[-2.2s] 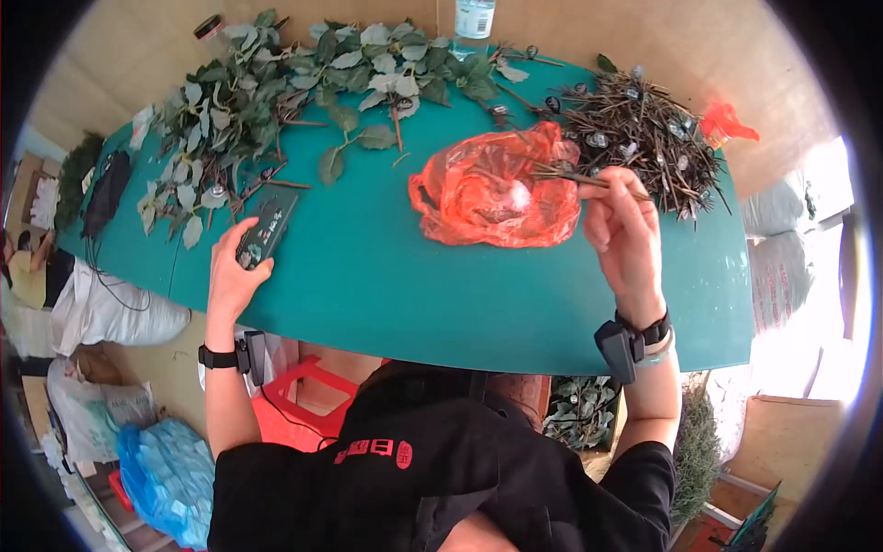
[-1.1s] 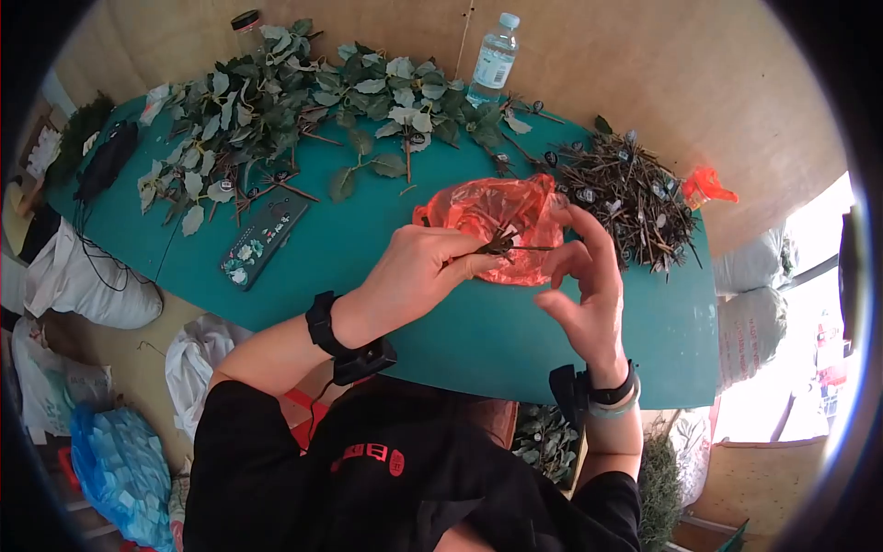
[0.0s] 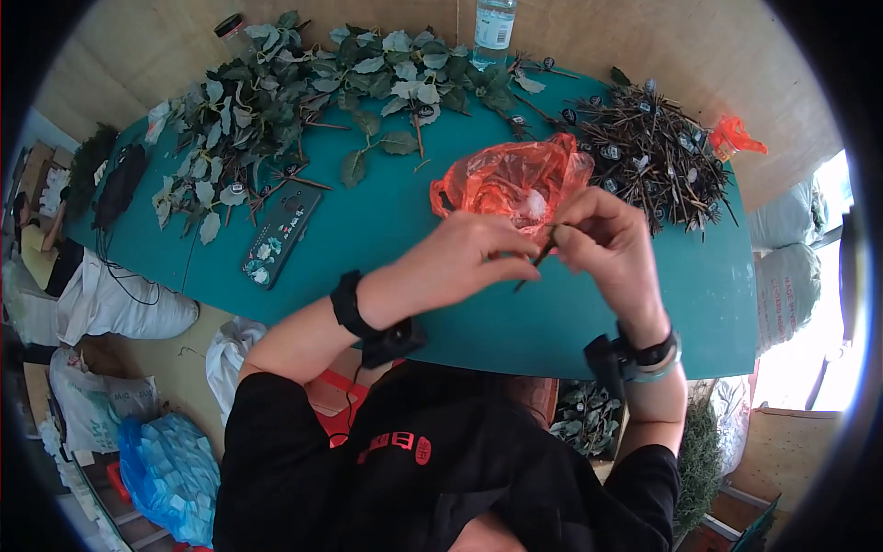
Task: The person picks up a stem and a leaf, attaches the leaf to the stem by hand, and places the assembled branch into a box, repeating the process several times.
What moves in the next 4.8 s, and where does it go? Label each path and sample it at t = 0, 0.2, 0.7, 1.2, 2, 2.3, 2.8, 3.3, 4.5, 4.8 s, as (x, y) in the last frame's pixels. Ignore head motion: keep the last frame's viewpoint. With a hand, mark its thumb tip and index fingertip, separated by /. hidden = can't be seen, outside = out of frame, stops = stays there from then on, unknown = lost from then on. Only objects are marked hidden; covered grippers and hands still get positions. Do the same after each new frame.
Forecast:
brown branched stem with round tag: (545, 253) (603, 237) (567, 236) (559, 231) (508, 213) (483, 199) (480, 196) (474, 198) hidden hidden
green three-leaf sprig: (373, 144) (374, 145) (378, 147) (394, 140) (475, 171) (462, 169) (458, 160) (458, 164) (456, 166) (446, 176)
left hand: (528, 265)/(529, 254) (408, 142)/(398, 141) (373, 144)/(365, 145) (389, 134)/(391, 132) (458, 170)/(476, 164) (448, 163)/(467, 157) (446, 159)/(461, 155) (446, 163)/(459, 157) (444, 170)/(446, 156) (440, 174)/(455, 162)
right hand: (561, 229)/(564, 228) (603, 225)/(608, 225) (552, 207)/(557, 203) (547, 208)/(552, 208) (510, 193)/(513, 190) (478, 169)/(483, 164) (473, 164)/(483, 160) (471, 166)/(483, 164) (470, 178)/(471, 166) (471, 182)/(467, 169)

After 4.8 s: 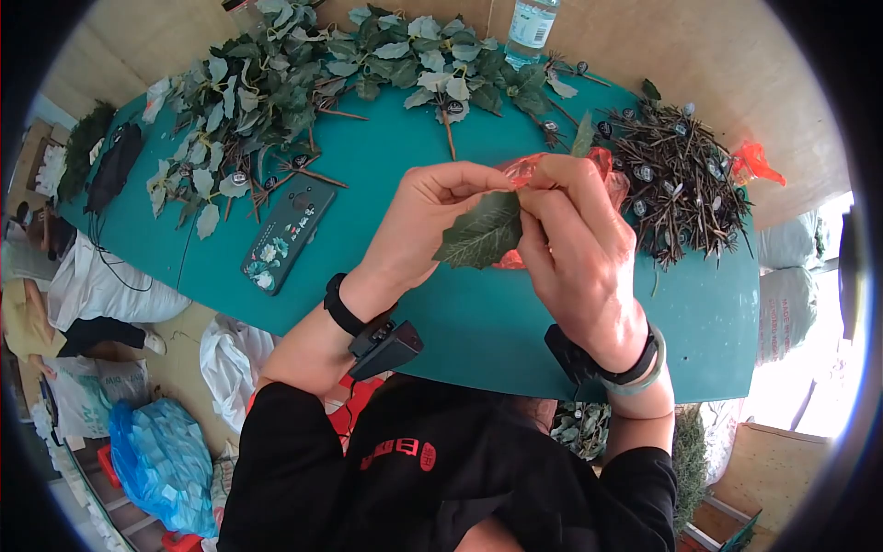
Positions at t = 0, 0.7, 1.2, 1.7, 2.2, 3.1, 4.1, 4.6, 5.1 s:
brown branched stem with round tag: hidden (509, 164) (493, 189) (481, 208) (489, 205) hidden hidden hidden hidden
green three-leaf sprig: (508, 207) (474, 184) (455, 162) (455, 152) (458, 151) (645, 463) hidden hidden hidden
pile of green artificial leaves: (246, 108) (246, 108) (246, 108) (246, 108) (246, 108) (263, 84) (374, 89) (370, 78) (370, 78)
left hand: (493, 199)/(510, 185) (465, 180)/(471, 168) (442, 150)/(449, 131) (448, 164)/(454, 158) (458, 175)/(470, 167) (208, 82)/(203, 91) (354, 44)/outside (204, 155)/(208, 140) (208, 155)/(209, 145)
right hand: (530, 214)/(532, 201) (577, 182)/(587, 115) (521, 228)/(519, 204) (485, 247)/(495, 245) (499, 240)/(512, 234) (638, 470)/(630, 472) (588, 451)/(587, 452) (619, 435)/(619, 435) (645, 440)/(647, 438)

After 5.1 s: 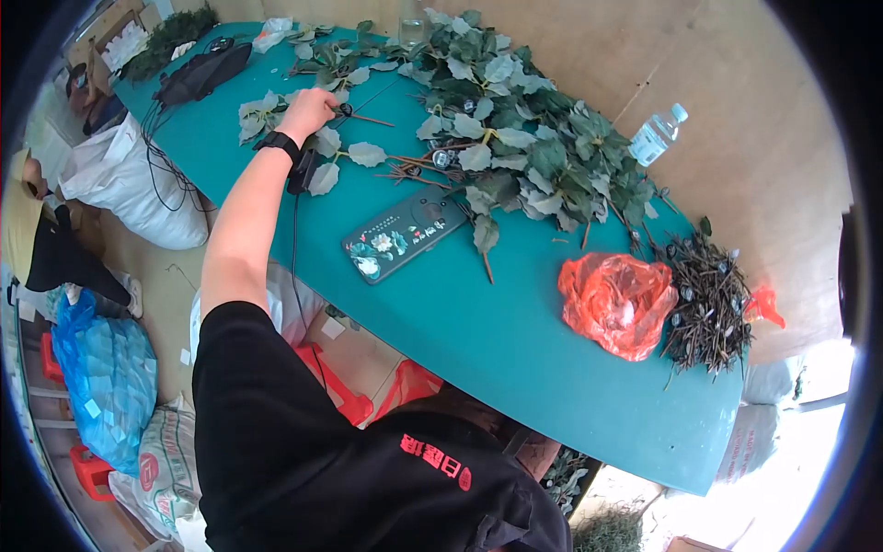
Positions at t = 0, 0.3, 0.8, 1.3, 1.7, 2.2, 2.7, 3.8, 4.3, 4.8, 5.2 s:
brown branched stem with round tag: (356, 116) (362, 91) (486, 70) (625, 284) (675, 309) (659, 302) (659, 310) (667, 338) (634, 346) (641, 342) (656, 358)
green three-leaf sprig: hidden hidden hidden hidden hidden hidden hidden hidden (493, 208) (540, 199) (628, 257)
left hand: (331, 114)/(335, 106) (336, 88)/(336, 84) (444, 59)/(448, 46) (624, 276)/(651, 259) (670, 308)/(677, 278) (637, 313)/(633, 307) (639, 326)/(639, 320) (586, 272)/(584, 257) (493, 237)/(475, 228) (523, 185)/(512, 182) (595, 244)/(591, 250)
right hand: (608, 517)/(608, 517) (636, 529)/(637, 524) (708, 400)/(715, 385) (636, 317)/(640, 295) (676, 322)/(670, 323) (688, 310)/(690, 276) (693, 307)/(687, 291) (686, 320)/(685, 325) (642, 315)/(646, 316) (649, 317)/(651, 321) (670, 342)/(671, 343)

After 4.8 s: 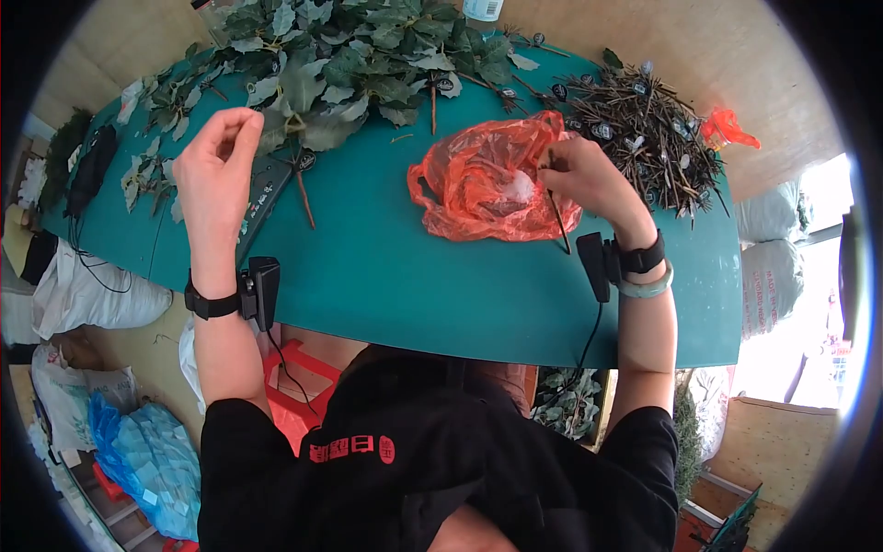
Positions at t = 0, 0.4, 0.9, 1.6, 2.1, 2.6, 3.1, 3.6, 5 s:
brown branched stem with round tag: (555, 207) (550, 220) (520, 219) (525, 199) (524, 201) (511, 210) (497, 219) (483, 228) (436, 276)
green three-leaf sprig: (292, 117) (404, 112) (485, 177) (481, 181) (484, 193) (475, 221) (469, 229) (480, 228) (455, 256)
left hand: (258, 119)/(255, 122) (334, 125)/(348, 132) (424, 197)/(429, 209) (431, 208)/(437, 211) (424, 199)/(430, 200) (452, 224)/(463, 201) (450, 229)/(454, 203) (462, 227)/(464, 214) (392, 250)/(415, 240)
right hand: (544, 173)/(551, 177) (549, 191)/(551, 192) (524, 192)/(533, 189) (512, 191)/(524, 188) (512, 199)/(520, 193) (496, 228)/(500, 226) (495, 234)/(492, 233) (499, 235)/(501, 223) (443, 289)/(451, 280)

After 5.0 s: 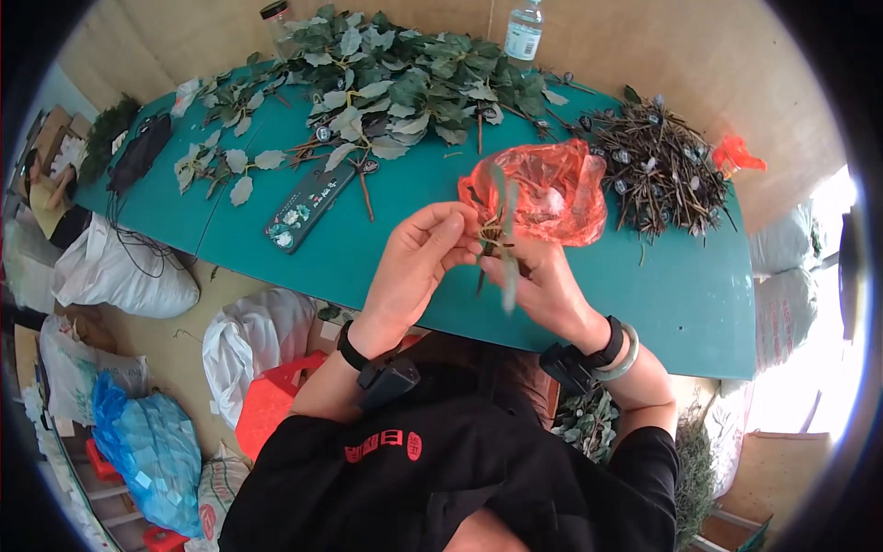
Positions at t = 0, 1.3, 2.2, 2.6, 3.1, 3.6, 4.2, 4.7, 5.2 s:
brown branched stem with round tag: (364, 185) (375, 202) (378, 153) (432, 168) (515, 191) (512, 196) (511, 219) (591, 212) (583, 225)
green three-leaf sprig: hidden hidden (373, 103) (368, 205) (368, 205) (368, 205) (368, 205) (370, 203) (428, 115)
left hand: (458, 220)/(474, 216) (380, 191)/(378, 170) (364, 167)/(366, 154) (420, 198)/(426, 178) (493, 229)/(501, 214) (489, 235)/(497, 221) (484, 250)/(492, 236) (379, 210)/(377, 204) (412, 123)/(415, 117)
right hand: (490, 268)/(497, 261) (633, 431)/(639, 425) (489, 240)/(479, 230) (482, 209)/(472, 190) (522, 171)/(504, 136) (534, 174)/(517, 159) (529, 190)/(530, 183) (587, 185)/(591, 176) (563, 194)/(572, 190)

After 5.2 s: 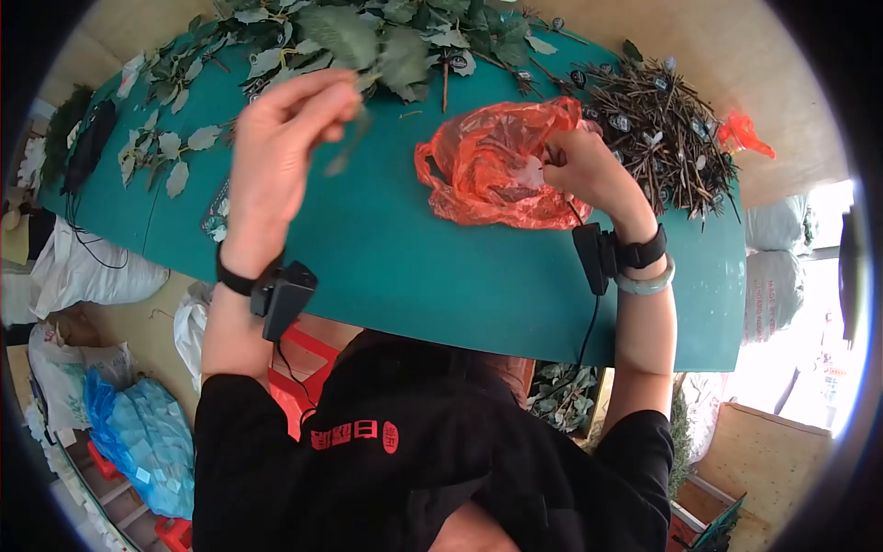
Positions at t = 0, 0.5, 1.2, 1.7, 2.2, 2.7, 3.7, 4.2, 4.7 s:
brown branched stem with round tag: (570, 207) (571, 203) (490, 192) (566, 206) (564, 206) (569, 201) (493, 160) (488, 161) hidden
green three-leaf sprig: (364, 76) (424, 85) (469, 126) (443, 114) (446, 115) (447, 113) (479, 154) stops
left hand: (338, 91)/(346, 80) (407, 99)/(417, 91) (454, 140)/(457, 129) (436, 122)/(435, 109) (437, 120)/(440, 110) (435, 120)/(439, 112) (466, 167)/(465, 143) (469, 171)/(469, 147) (458, 156)/(469, 148)
right hand: (547, 167)/(559, 163) (548, 165)/(558, 163) (498, 173)/(505, 167) (539, 167)/(555, 165) (541, 170)/(554, 165) (556, 167)/(560, 163) (495, 165)/(500, 159) (490, 164)/(498, 157) (488, 169)/(502, 164)

